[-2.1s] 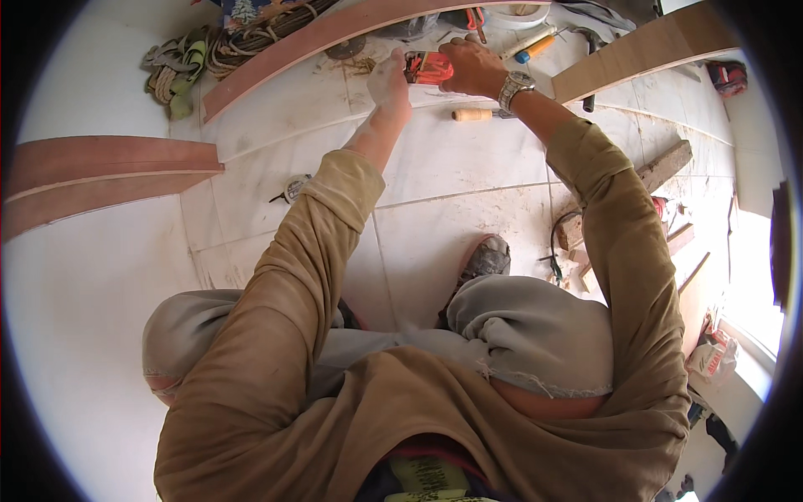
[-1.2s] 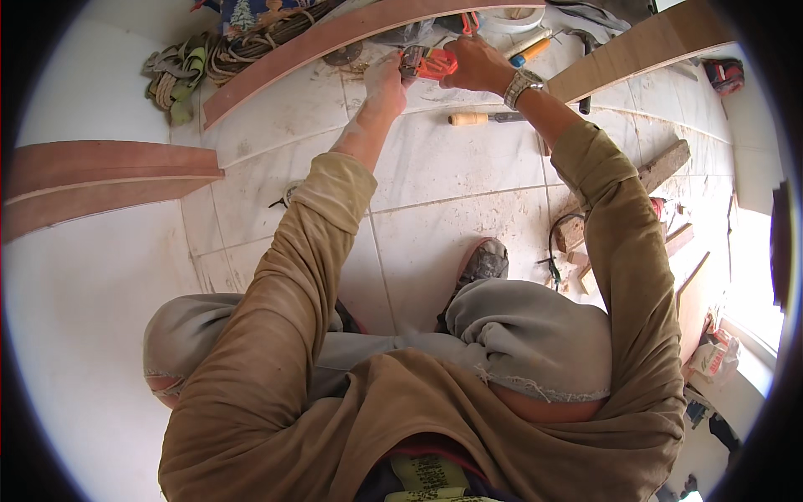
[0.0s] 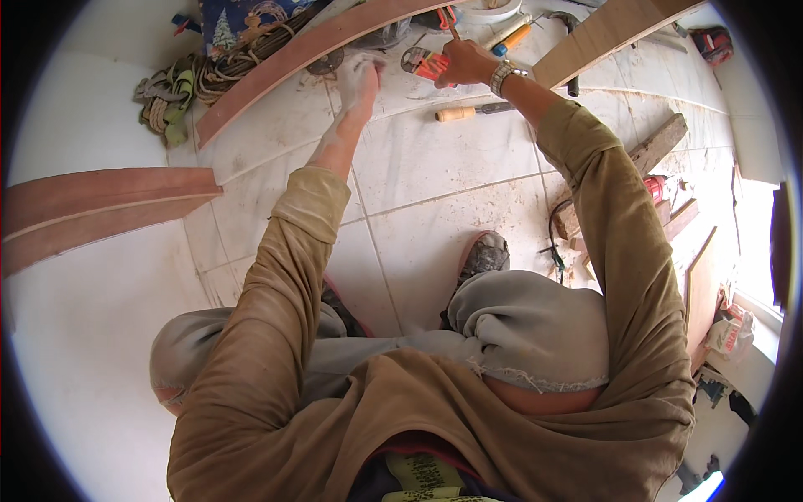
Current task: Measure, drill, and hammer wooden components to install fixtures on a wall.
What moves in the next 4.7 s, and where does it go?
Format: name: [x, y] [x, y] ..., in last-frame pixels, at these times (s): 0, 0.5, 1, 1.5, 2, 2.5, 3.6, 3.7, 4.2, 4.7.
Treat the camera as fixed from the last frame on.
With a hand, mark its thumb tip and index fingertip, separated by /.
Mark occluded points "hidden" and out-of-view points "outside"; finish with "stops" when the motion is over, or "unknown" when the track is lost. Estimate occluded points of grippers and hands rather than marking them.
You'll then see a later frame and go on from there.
red packet of wall plugs: [425, 64] [418, 66] [415, 66] [416, 63] [426, 63] [412, 65] [422, 67] [428, 64] [443, 67] [440, 57]
left hand: [373, 68]/[386, 64] [405, 67]/[405, 54] [408, 71]/[406, 54] [398, 68]/[396, 63] [390, 83]/[391, 75] [401, 66]/[380, 60] [382, 78]/[380, 71] [381, 82]/[382, 75] [369, 66]/[367, 59] [422, 73]/[428, 65]
right hand: [440, 84]/[454, 67] [434, 82]/[446, 66] [438, 79]/[439, 60] [437, 80]/[445, 62] [446, 80]/[456, 63] [427, 84]/[436, 60] [436, 86]/[450, 69] [440, 86]/[454, 70] [454, 89]/[466, 75] [445, 79]/[462, 66]

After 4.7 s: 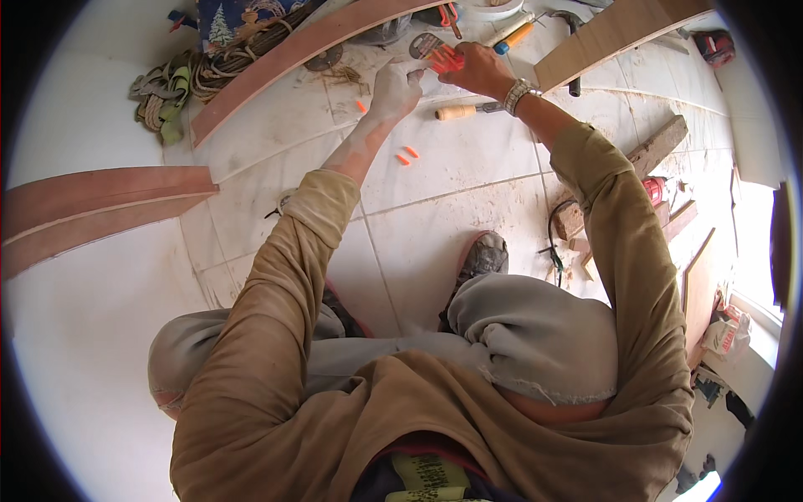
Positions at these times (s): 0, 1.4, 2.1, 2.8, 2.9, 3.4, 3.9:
black claw hammer: [575, 83] [575, 83] [575, 73] [611, 58] [636, 82] [744, 177] [574, 205]
orange wall plug: [403, 159] [403, 159] [384, 118] [357, 64] [337, 23] hidden hidden
left hand: [418, 70]/[424, 62] [371, 52]/[367, 45] [377, 149]/[384, 143] [349, 60]/[352, 49] [330, 23]/[339, 13] unknown
right hand: [441, 76]/[459, 63] [435, 78]/[457, 59] [567, 91]/[566, 94] [588, 68]/[584, 77] [602, 91]/[603, 90] [717, 152]/[717, 163] [601, 226]/[597, 213]

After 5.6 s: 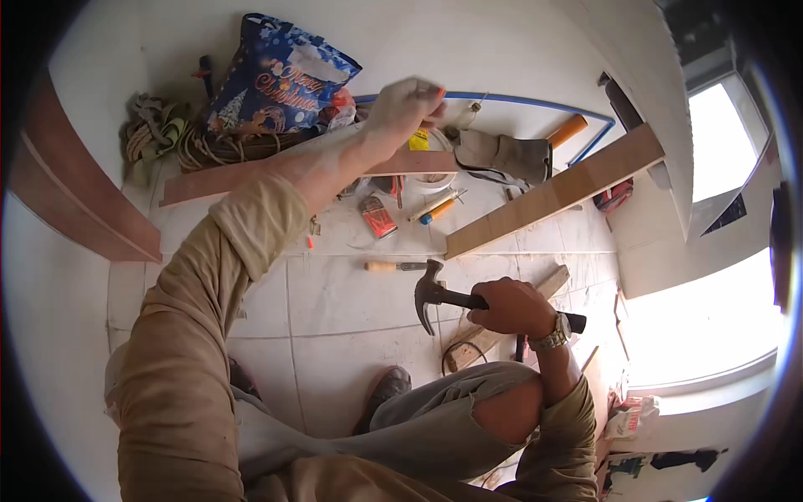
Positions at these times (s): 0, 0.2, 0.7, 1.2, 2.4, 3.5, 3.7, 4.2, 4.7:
black claw hammer: [469, 301] [468, 303] [460, 298] [457, 300] [429, 313] [410, 313] [409, 309] [416, 302] [411, 235]
orange wall plug: [440, 93] outside outside outside hidden hidden hidden hidden hidden
left hand: [443, 91]/[444, 98] outside outside outside [273, 247]/[273, 243] unknown
right hand: [475, 314]/[482, 308] [473, 317]/[480, 311] [464, 312]/[471, 305] [463, 318]/[468, 308] [440, 325]/[444, 309] [430, 312]/[435, 305] [431, 312]/[436, 304] [438, 311]/[439, 302] [428, 258]/[435, 247]

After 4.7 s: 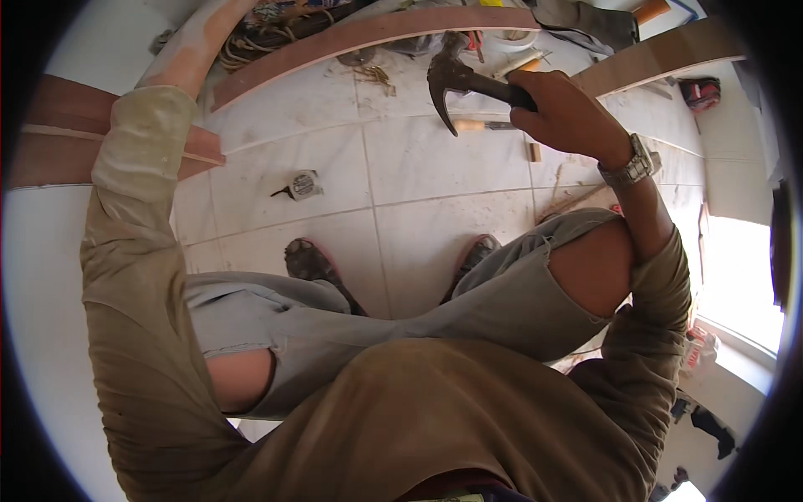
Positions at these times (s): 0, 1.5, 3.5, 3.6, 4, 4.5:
left hand: outside [339, 5]/[344, 4] [332, 2]/outside [333, 13]/[333, 7] outside outside

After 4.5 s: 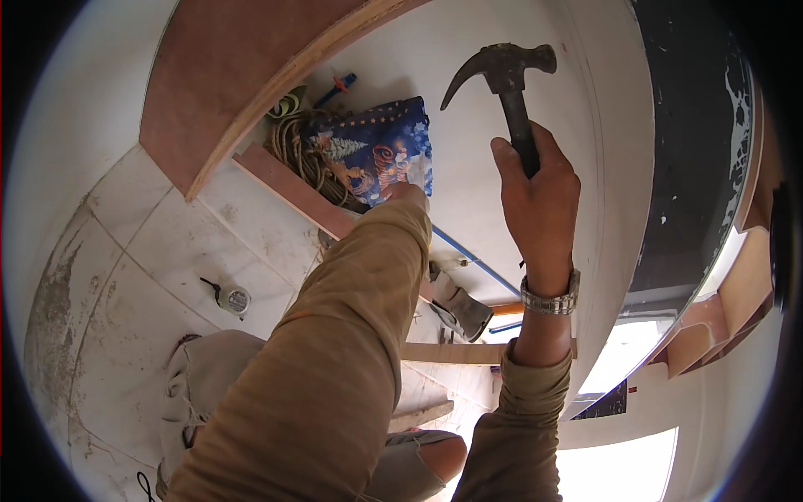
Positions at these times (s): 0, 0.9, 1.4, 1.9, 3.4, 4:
black claw hammer: [518, 123] [474, 277] [374, 421] [377, 400] [383, 408] [383, 408]
long reddish plywood strip: [329, 217] [329, 217] [329, 217] [329, 217] [359, 224] [387, 229]
orange and blue screwdriver: [406, 323] [406, 323] [406, 323] [406, 323] [392, 353] [431, 305]
left hand: [386, 221]/[387, 218] [332, 191]/[330, 190] [307, 157]/[307, 155] [325, 260]/[324, 259] [335, 215]/[341, 206] [387, 240]/[364, 234]
right hand: [507, 144]/[518, 141] [446, 279]/[449, 276] [363, 415]/[362, 420] [375, 394]/[378, 401] [371, 352]/[366, 344] [422, 308]/[419, 306]

